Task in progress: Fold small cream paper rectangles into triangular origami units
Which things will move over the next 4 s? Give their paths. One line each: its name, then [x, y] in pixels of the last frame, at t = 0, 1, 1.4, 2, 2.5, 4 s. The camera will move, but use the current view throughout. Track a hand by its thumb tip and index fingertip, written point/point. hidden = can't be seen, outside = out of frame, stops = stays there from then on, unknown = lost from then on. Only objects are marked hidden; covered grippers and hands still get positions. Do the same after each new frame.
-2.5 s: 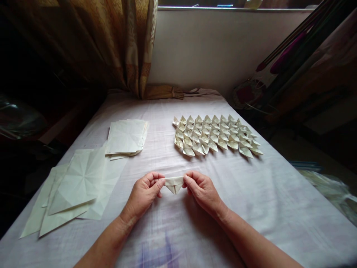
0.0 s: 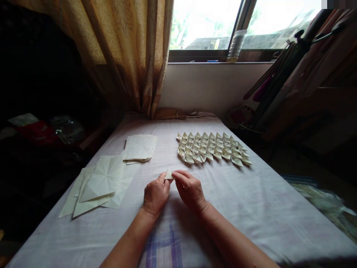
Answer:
left hand: [167, 179]/[167, 173] [171, 184]/[171, 180] [174, 188]/[172, 182] [175, 187]/[174, 183] [176, 185]/[175, 185] [175, 179]/[174, 185]
right hand: [177, 177]/[169, 174] [176, 175]/[172, 172] [170, 175]/[171, 179] [174, 174]/[175, 177] [174, 172]/[175, 178] [174, 171]/[175, 178]

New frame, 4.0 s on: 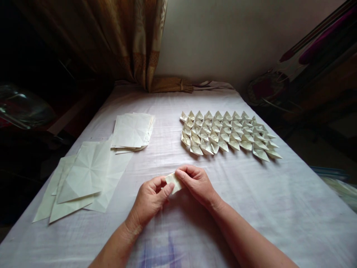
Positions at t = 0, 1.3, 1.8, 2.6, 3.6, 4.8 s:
small folded cream paper: [173, 182] [169, 174] [172, 173] [175, 174] [175, 172] [176, 181]
left hand: [176, 183]/[175, 186] [173, 179]/[172, 184] [177, 183]/[172, 178] [170, 190]/[177, 172] [170, 188]/[176, 176] [177, 191]/[176, 188]
right hand: [175, 171]/[176, 178] [174, 174]/[176, 181] [178, 172]/[178, 167] [178, 171]/[174, 164] [180, 183]/[173, 176] [180, 189]/[179, 188]

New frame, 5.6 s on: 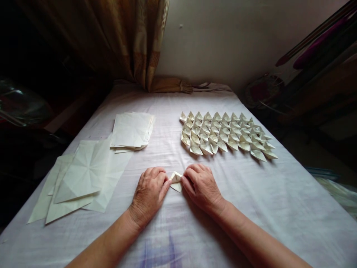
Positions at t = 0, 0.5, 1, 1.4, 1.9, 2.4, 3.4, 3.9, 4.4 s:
left hand: [170, 180]/[169, 183] [171, 179]/[169, 180] [172, 179]/[177, 174] [171, 179]/[176, 174] [173, 176]/[175, 175] [179, 178]/[179, 177] [167, 193]/[168, 194] [172, 187]/[168, 191] [169, 184]/[172, 181]
right hand: [183, 176]/[185, 180] [182, 173]/[186, 178] [184, 173]/[186, 175] [177, 176]/[182, 174] [186, 174]/[188, 175] [190, 172]/[189, 172] [179, 191]/[177, 192] [184, 183]/[186, 187] [183, 182]/[187, 187]

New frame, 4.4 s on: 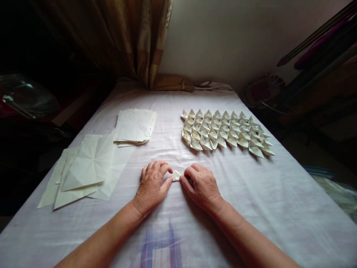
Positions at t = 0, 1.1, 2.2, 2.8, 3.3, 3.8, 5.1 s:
small folded cream paper: [176, 176] [176, 177] [174, 174] [173, 158] [171, 164] stops
left hand: [169, 177]/[172, 174] [165, 180]/[173, 176] [171, 176]/[172, 167] [171, 162]/[169, 165] [168, 164]/[164, 171] [169, 164]/[165, 171] [169, 162]/[175, 159]
right hand: [182, 176]/[186, 180] [184, 179]/[185, 179] [180, 176]/[180, 178] [175, 158]/[173, 163] [174, 160]/[175, 165] [173, 163]/[175, 169] [173, 159]/[174, 166]

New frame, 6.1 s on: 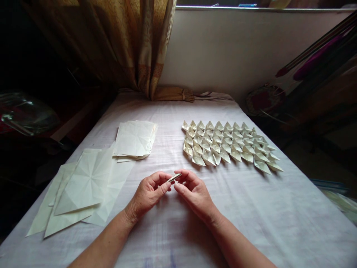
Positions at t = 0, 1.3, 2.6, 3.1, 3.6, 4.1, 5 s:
left hand: [173, 183]/[174, 180] [170, 185]/[173, 175] [166, 186]/[172, 177] [170, 184]/[171, 172] [173, 187]/[171, 175] [172, 191]/[174, 179] [169, 184]/[173, 178]
right hand: [175, 184]/[175, 174] [175, 183]/[175, 180] [182, 186]/[174, 181] [182, 182]/[173, 179] [182, 181]/[174, 176] [174, 184]/[170, 181] [178, 179]/[173, 182]

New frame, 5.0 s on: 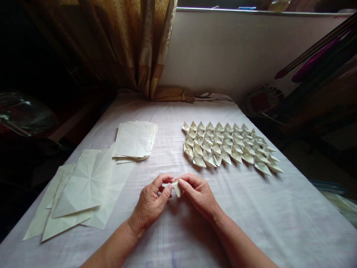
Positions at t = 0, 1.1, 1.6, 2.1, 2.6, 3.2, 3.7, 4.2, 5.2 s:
small folded cream paper: [175, 187] [173, 185] [177, 183] [180, 188] [179, 191] stops
left hand: [171, 186]/[174, 179] [167, 187]/[174, 180] [170, 189]/[174, 189] [175, 193]/[180, 186] [170, 197]/[177, 189] [171, 197]/[178, 189] [170, 199]/[181, 190] [169, 200]/[181, 191] [168, 212]/[180, 199]
right hand: [179, 180]/[175, 184] [182, 188]/[181, 197] [182, 185]/[181, 184] [183, 186]/[180, 186] [185, 195]/[177, 188] [186, 196]/[178, 190] [186, 203]/[178, 191] [189, 207]/[179, 198] [186, 210]/[178, 200]

